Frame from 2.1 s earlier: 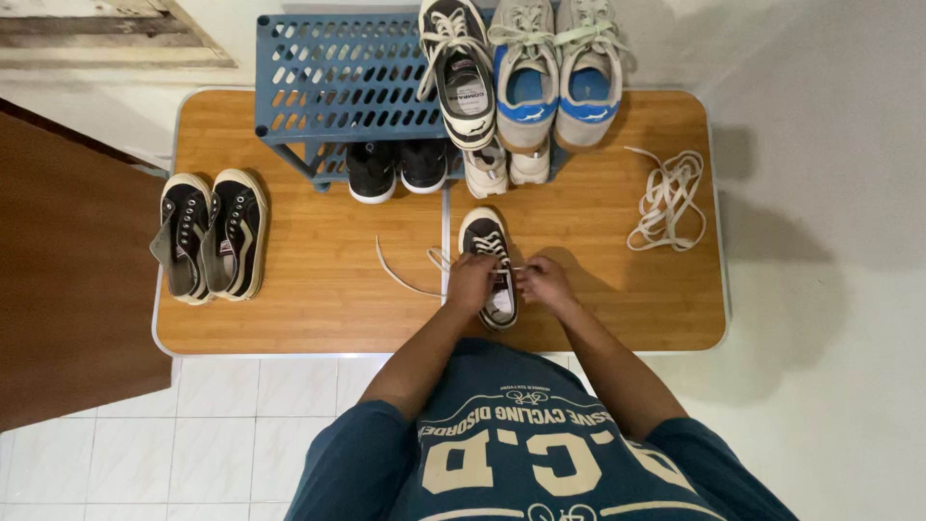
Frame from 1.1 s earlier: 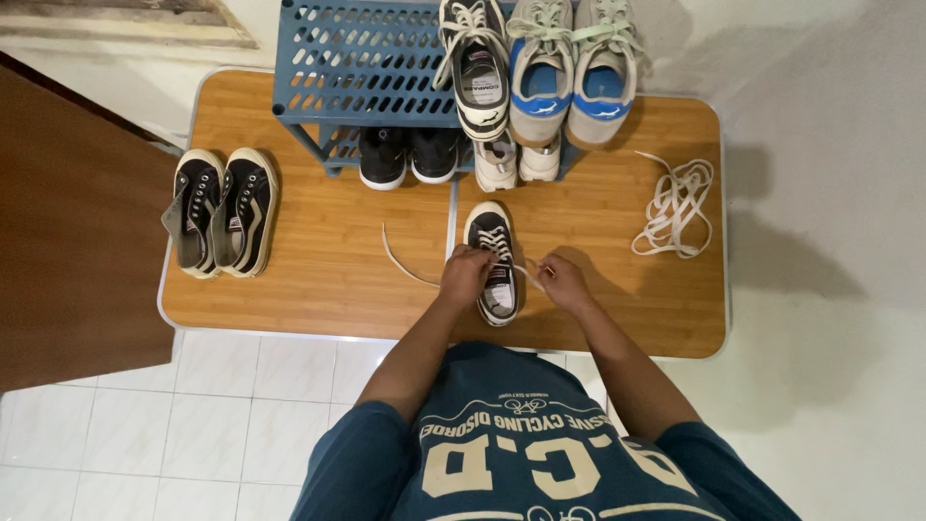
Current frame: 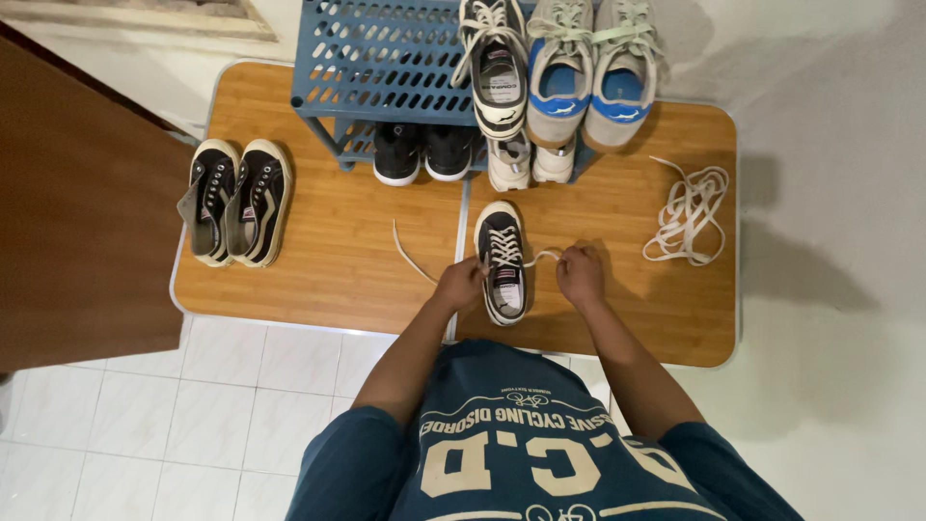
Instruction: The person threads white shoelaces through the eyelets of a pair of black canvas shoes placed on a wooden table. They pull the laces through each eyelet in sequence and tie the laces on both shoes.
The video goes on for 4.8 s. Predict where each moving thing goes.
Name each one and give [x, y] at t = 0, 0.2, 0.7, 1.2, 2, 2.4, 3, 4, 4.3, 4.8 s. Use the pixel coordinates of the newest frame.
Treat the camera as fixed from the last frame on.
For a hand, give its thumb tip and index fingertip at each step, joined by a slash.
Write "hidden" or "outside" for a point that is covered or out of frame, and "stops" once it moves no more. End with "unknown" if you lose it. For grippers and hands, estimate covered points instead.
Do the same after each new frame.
white shoelace: [506, 262] [505, 264] [505, 261] [499, 242] [507, 258] [505, 257] [505, 254] [505, 248] [501, 257] [503, 259]
left hand: [487, 270]/[481, 269] [467, 265]/[460, 268] [486, 264]/[490, 268] [518, 261]/[514, 255] [500, 244]/[503, 246] [504, 247]/[505, 248] [503, 250]/[501, 254] [457, 240]/[462, 239] [408, 248]/[411, 257] [504, 281]/[484, 255]
right hand: [564, 260]/[565, 260] [586, 258]/[590, 258] [540, 255]/[534, 259] [510, 226]/[502, 213] [522, 281]/[522, 286] [509, 270]/[515, 274] [511, 266]/[522, 258] [581, 235]/[590, 235] [581, 253]/[590, 254] [512, 266]/[519, 258]

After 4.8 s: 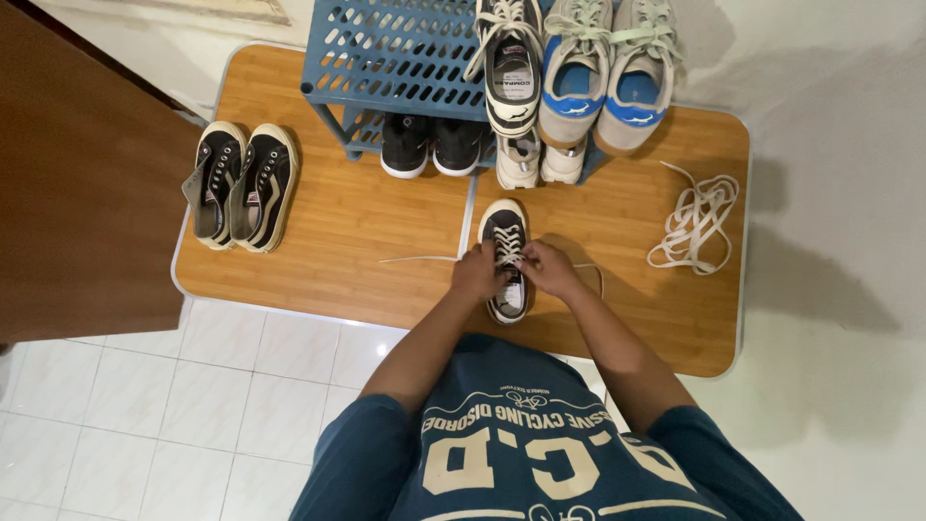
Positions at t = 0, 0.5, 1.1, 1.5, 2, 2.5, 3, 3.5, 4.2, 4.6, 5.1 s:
left hand: [507, 278]/[488, 252] [489, 257]/[480, 256] [469, 232]/[478, 237] [512, 246]/[517, 244] [517, 251]/[518, 254] [508, 248]/[507, 236] [501, 256]/[511, 248] [481, 248]/[478, 245] [467, 250]/[460, 257] [458, 247]/[453, 260] [451, 253]/[444, 260]
right hand: [516, 263]/[524, 256] [520, 260]/[527, 261] [527, 263]/[534, 263] [540, 258]/[539, 255] [524, 243]/[521, 236] [513, 254]/[512, 252] [515, 248]/[512, 252] [537, 251]/[530, 254] [542, 253]/[549, 262] [551, 257]/[551, 269] [556, 256]/[556, 270]

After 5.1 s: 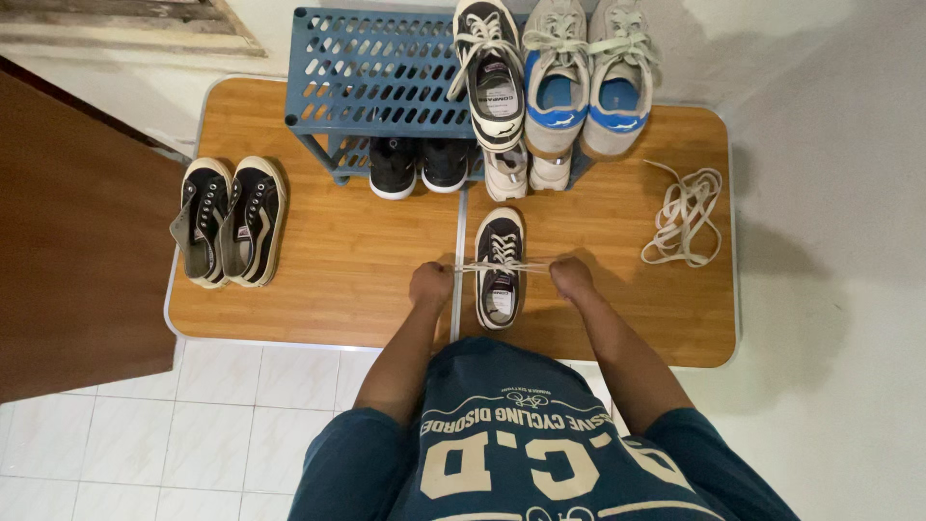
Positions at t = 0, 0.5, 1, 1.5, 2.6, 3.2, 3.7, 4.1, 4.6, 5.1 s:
black sneaker with white laces: [501, 269] [501, 269] [499, 265] [493, 263] [388, 67] [417, 49] [423, 44] [435, 49] stops
black sneaker with white laces: [491, 75] [491, 75] [491, 75] [491, 75] [491, 75] [491, 75] [497, 51] [498, 51] [492, 45] [492, 45]
white shoelace: [502, 266] [500, 266] [426, 25] stops
left hand: [449, 266]/[442, 274] [452, 269]/[455, 286] [491, 300]/[484, 301] [482, 308]/[480, 304] [372, 105]/[373, 122] [387, 75]/[384, 88] [428, 105]/[413, 85] [437, 114]/[421, 90] [404, 162]/[373, 119] [305, 235]/[304, 230]
right hand: [552, 261]/[553, 275] [544, 269]/[547, 282] [510, 298]/[513, 290] [512, 303]/[507, 288] [382, 142]/[383, 95] [416, 113]/[435, 67] [473, 110]/[488, 92] [461, 108]/[480, 93] [450, 156]/[454, 131] [349, 220]/[348, 203]

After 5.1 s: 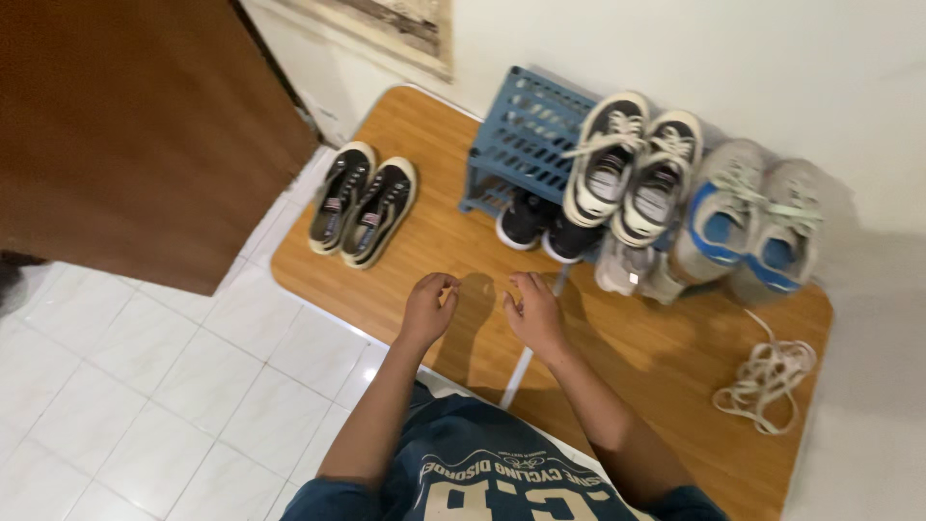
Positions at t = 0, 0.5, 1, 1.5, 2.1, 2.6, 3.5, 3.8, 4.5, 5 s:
black canvas shoe with cream sole: [340, 197] [340, 202] [357, 211] [366, 235] [465, 299] [544, 336] [574, 348] [568, 357] stops
black canvas shoe with cream sole: [379, 211] [383, 214] [399, 223] [408, 244] [511, 317] [586, 354] [614, 370] [608, 375] stops
white shoelace: [767, 381] [767, 381] [767, 381] [767, 381] [767, 381] [767, 381] [767, 381] [767, 381] [767, 400] [793, 414]
left hand: [456, 288]/[456, 283] [334, 235]/[330, 231] [353, 233]/[348, 235] [370, 262]/[369, 263] [489, 347]/[485, 343] [576, 386]/[566, 383] [620, 408]/[608, 405] [670, 425]/[660, 422] [682, 452]/[677, 447] [699, 446]/[721, 425]
right hand: [505, 294]/[510, 278] [353, 259]/[351, 243] [350, 273]/[351, 264] [377, 294]/[380, 288] [503, 386]/[502, 379] [582, 432]/[583, 429] [617, 454]/[619, 435] [693, 454]/[696, 441] [778, 445]/[785, 441] [697, 447]/[696, 437]

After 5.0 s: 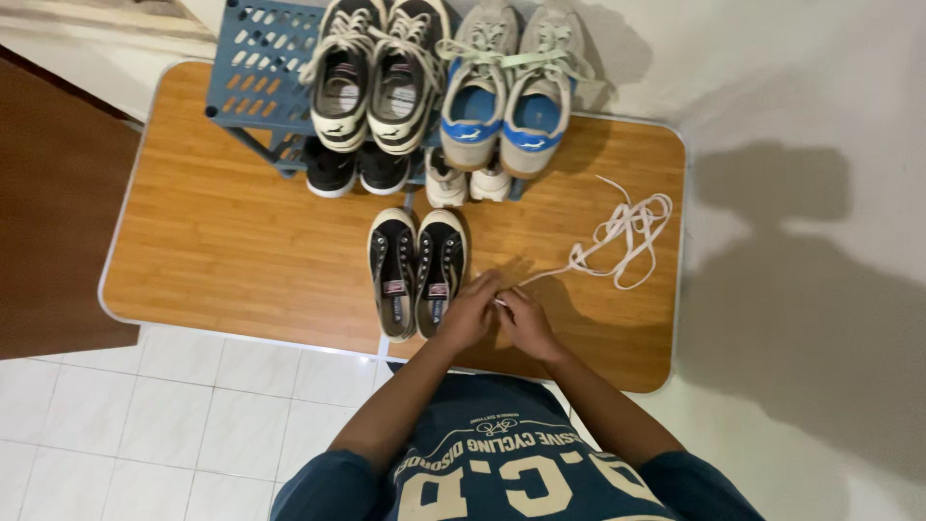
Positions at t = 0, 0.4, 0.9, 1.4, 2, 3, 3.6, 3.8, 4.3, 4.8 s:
white shoelace: [615, 243] [571, 236] [531, 253] [557, 241] [563, 240] [567, 240] [570, 241] [565, 240] [423, 240] [422, 241]
left hand: [488, 305]/[500, 279] [424, 303]/[424, 298] [351, 281]/[348, 279] [402, 288]/[403, 286] [406, 268]/[402, 261] [415, 254]/[416, 238] [401, 235]/[400, 233] [371, 226]/[368, 225] [203, 232]/[191, 233] [284, 234]/[262, 235]
right hand: [500, 306]/[497, 298] [449, 297]/[450, 291] [444, 297]/[458, 298] [439, 281]/[443, 266] [434, 265]/[435, 264] [428, 240]/[428, 237] stops

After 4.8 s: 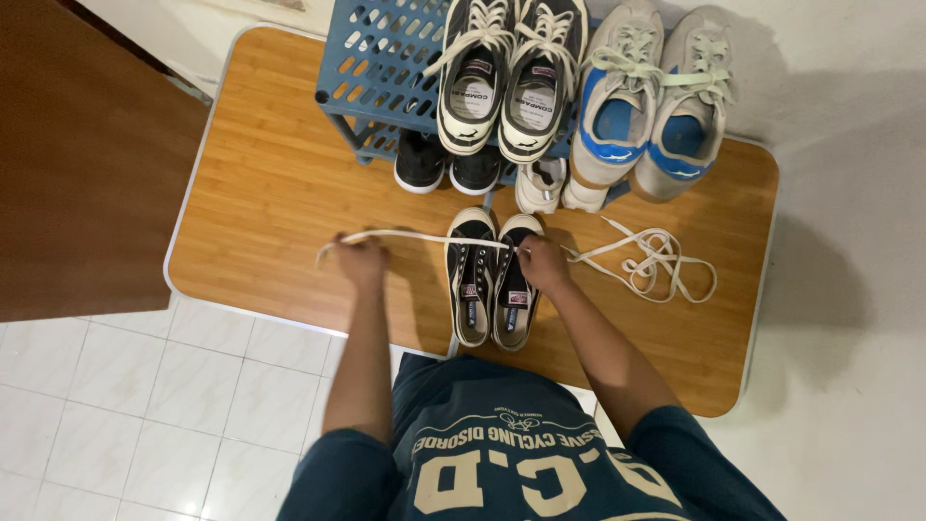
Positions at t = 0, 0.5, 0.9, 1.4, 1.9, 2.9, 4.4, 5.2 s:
white shoelace: [492, 243] [514, 253] [530, 257] [550, 265] [494, 249] [471, 245] [460, 249] [455, 254]
left hand: [369, 228]/[347, 228] [493, 247]/[500, 241] [521, 260]/[525, 254] [547, 273]/[557, 244] [412, 225]/[405, 218] [467, 254]/[469, 247] [519, 256]/[514, 253] [519, 254]/[520, 255]
right hand: [520, 253]/[522, 251] [536, 264]/[534, 261] [543, 260]/[542, 256] [563, 265]/[561, 263] [585, 268]/[583, 267] [541, 274]/[535, 279] [530, 252]/[527, 250] [544, 269]/[541, 257]

